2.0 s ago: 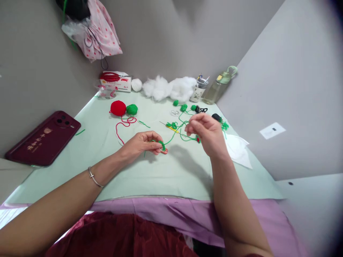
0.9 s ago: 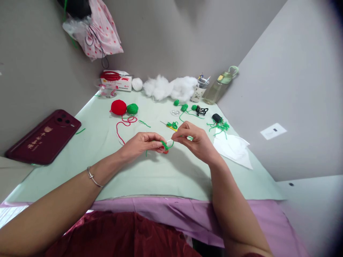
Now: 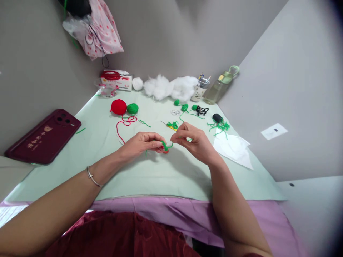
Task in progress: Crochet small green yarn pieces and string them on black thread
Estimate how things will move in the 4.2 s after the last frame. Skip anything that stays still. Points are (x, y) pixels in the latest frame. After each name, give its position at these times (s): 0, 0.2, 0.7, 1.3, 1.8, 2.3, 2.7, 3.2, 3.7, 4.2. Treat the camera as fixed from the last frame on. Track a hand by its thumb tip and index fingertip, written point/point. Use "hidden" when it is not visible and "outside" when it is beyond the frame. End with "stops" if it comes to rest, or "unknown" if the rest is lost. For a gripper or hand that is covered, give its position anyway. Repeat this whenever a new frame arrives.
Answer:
metal yarn needle: (170, 140) (171, 140) (169, 142) (163, 139) (167, 143) (195, 122) (174, 139) (173, 140) (166, 139) (170, 141)
green yarn strand: (171, 145) (171, 145) (171, 146) hidden hidden (179, 136) (172, 143) (172, 145) hidden hidden
right hand: (175, 139)/(171, 142) (175, 139)/(171, 141) (173, 140)/(170, 143) (167, 140)/(162, 141) (169, 138)/(170, 140) (197, 120)/(197, 121) (176, 138)/(173, 141) (176, 139)/(173, 142) (169, 140)/(165, 141) (172, 134)/(171, 137)

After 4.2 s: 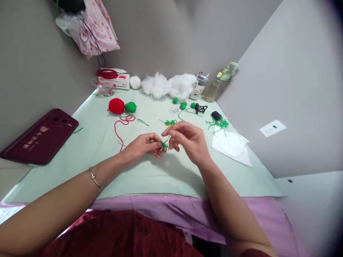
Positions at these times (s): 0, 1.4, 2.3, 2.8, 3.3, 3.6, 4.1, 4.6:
metal yarn needle: (168, 139) (168, 140) (169, 140) (173, 131) (169, 137) (169, 137) (166, 139) hidden
green yarn strand: hidden (174, 152) (171, 140) (169, 133) (164, 129) (164, 129) (163, 130) (159, 129)
right hand: (169, 133)/(169, 136) (172, 139)/(168, 142) (177, 130)/(175, 133) (178, 131)/(175, 132) (175, 135)/(170, 138) (175, 135)/(169, 138) (171, 137)/(166, 141) (165, 140)/(158, 128)

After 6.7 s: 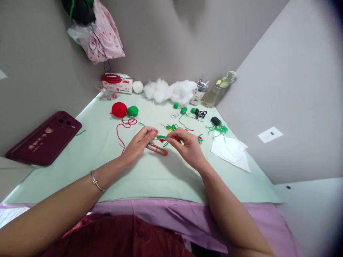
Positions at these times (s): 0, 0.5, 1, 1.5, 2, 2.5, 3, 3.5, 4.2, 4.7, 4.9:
small green and red crochet piece: (161, 138) (157, 137) (155, 136) (156, 138) (158, 138) (160, 143) (164, 148) (169, 161) (164, 151) (152, 132) (150, 130)
metal yarn needle: hidden hidden (166, 139) (164, 141) (164, 139) (164, 140) (166, 141) (172, 130) (196, 122) hidden hidden
green yarn strand: (175, 140) (166, 143) (165, 143) (163, 143) (163, 145) (165, 147) (168, 160) (172, 150) (179, 138) (162, 130) (162, 129)
left hand: (156, 132)/(158, 133) (160, 139)/(161, 138) (159, 138)/(159, 137) (160, 140)/(160, 139) (162, 139)/(161, 139) (164, 146)/(165, 146) (168, 153)/(167, 155) (173, 166)/(167, 169) (168, 153)/(170, 157) (154, 131)/(153, 131) (154, 131)/(154, 131)
right hand: (167, 138)/(167, 141) (172, 136)/(168, 134) (169, 140)/(165, 142) (168, 141)/(164, 146) (165, 141)/(165, 143) (164, 139)/(162, 139) (166, 138)/(168, 141) (171, 131)/(174, 134) (197, 118)/(198, 122) (167, 143)/(165, 145) (158, 155)/(156, 151)

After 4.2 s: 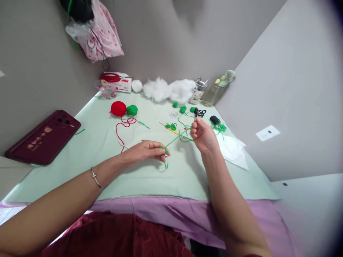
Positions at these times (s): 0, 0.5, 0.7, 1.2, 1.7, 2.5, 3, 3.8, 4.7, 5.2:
small green and red crochet piece: (163, 149) (151, 131) (149, 129) (150, 128) (151, 130) (151, 132) hidden hidden (127, 130) (127, 130)
orange thread snips: (157, 148) (157, 148) (153, 148) (166, 134) (165, 135) (165, 139) (163, 157) stops
green yarn strand: (178, 136) (161, 129) (161, 128) (161, 128) (161, 129) (163, 130) (162, 131) (159, 126) (172, 127) (174, 133)
left hand: (167, 151)/(170, 155) (153, 130)/(153, 130) (153, 130)/(153, 130) (154, 131)/(155, 128) (156, 133)/(158, 130) (156, 134)/(158, 130) (147, 131)/(148, 132) (148, 130)/(147, 131) (157, 139)/(156, 138) (157, 137)/(157, 137)
right hand: (196, 117)/(197, 121) (166, 142)/(164, 144) (157, 153)/(155, 150) (167, 137)/(168, 140) (165, 137)/(166, 144) (166, 139)/(165, 147) (184, 131)/(181, 134) (175, 126)/(172, 124) (198, 112)/(197, 113) (224, 116)/(222, 121)

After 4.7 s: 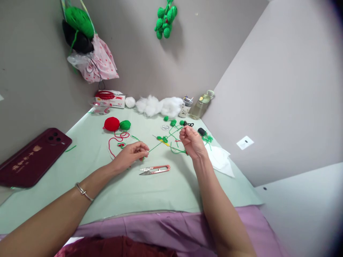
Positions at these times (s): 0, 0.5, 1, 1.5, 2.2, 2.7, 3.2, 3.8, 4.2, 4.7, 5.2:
small green and red crochet piece: (187, 151) (187, 151) (187, 151) (155, 152) (157, 159) (149, 150) (148, 148) (148, 149) (144, 147) (147, 151) (148, 149)
metal yarn needle: hidden hidden hidden hidden hidden hidden hidden hidden (154, 141) (158, 143) (156, 148)
green yarn strand: (163, 141) (165, 147) (166, 153) (167, 160) (168, 160) (168, 158) (162, 162) (160, 159) (158, 157) (160, 161) (156, 160)
left hand: (149, 153)/(148, 152) (150, 151)/(149, 151) (153, 156)/(153, 156) (155, 156)/(156, 153) (157, 160)/(158, 159) (149, 149)/(148, 149) (148, 149)/(148, 143) (153, 155)/(149, 147) (150, 147)/(147, 145) (151, 151)/(150, 151) (152, 151)/(152, 149)
right hand: (185, 128)/(184, 128) (207, 129)/(206, 134) (185, 135)/(182, 136) (156, 147)/(153, 150) (158, 144)/(155, 147) (163, 139)/(163, 141) (153, 147)/(152, 149) (148, 149)/(152, 153) (159, 144)/(153, 142) (161, 144)/(160, 145) (158, 147)/(156, 149)

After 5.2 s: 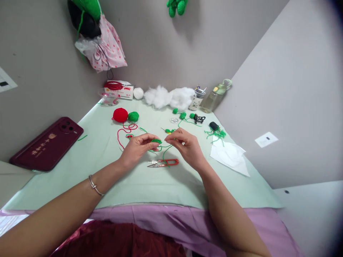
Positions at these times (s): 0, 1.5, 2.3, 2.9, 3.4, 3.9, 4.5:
small green and red crochet piece: (156, 141) (159, 146) (158, 144) (152, 137) (151, 135) (151, 135) (157, 142)
metal yarn needle: (165, 141) (164, 145) (168, 142) (172, 139) (180, 144) (183, 146) hidden
green yarn strand: (165, 153) (162, 157) (159, 156) (165, 145) (168, 148) (170, 151) (158, 152)
left hand: (161, 143)/(160, 142) (163, 148)/(164, 149) (161, 145)/(160, 148) (156, 138)/(155, 137) (154, 136)/(153, 135) (154, 136)/(152, 134) (158, 142)/(156, 140)
right hand: (167, 139)/(164, 141) (165, 146)/(163, 146) (163, 146)/(160, 147) (174, 141)/(174, 145) (185, 155)/(184, 157) (190, 160)/(186, 163) (161, 145)/(161, 143)

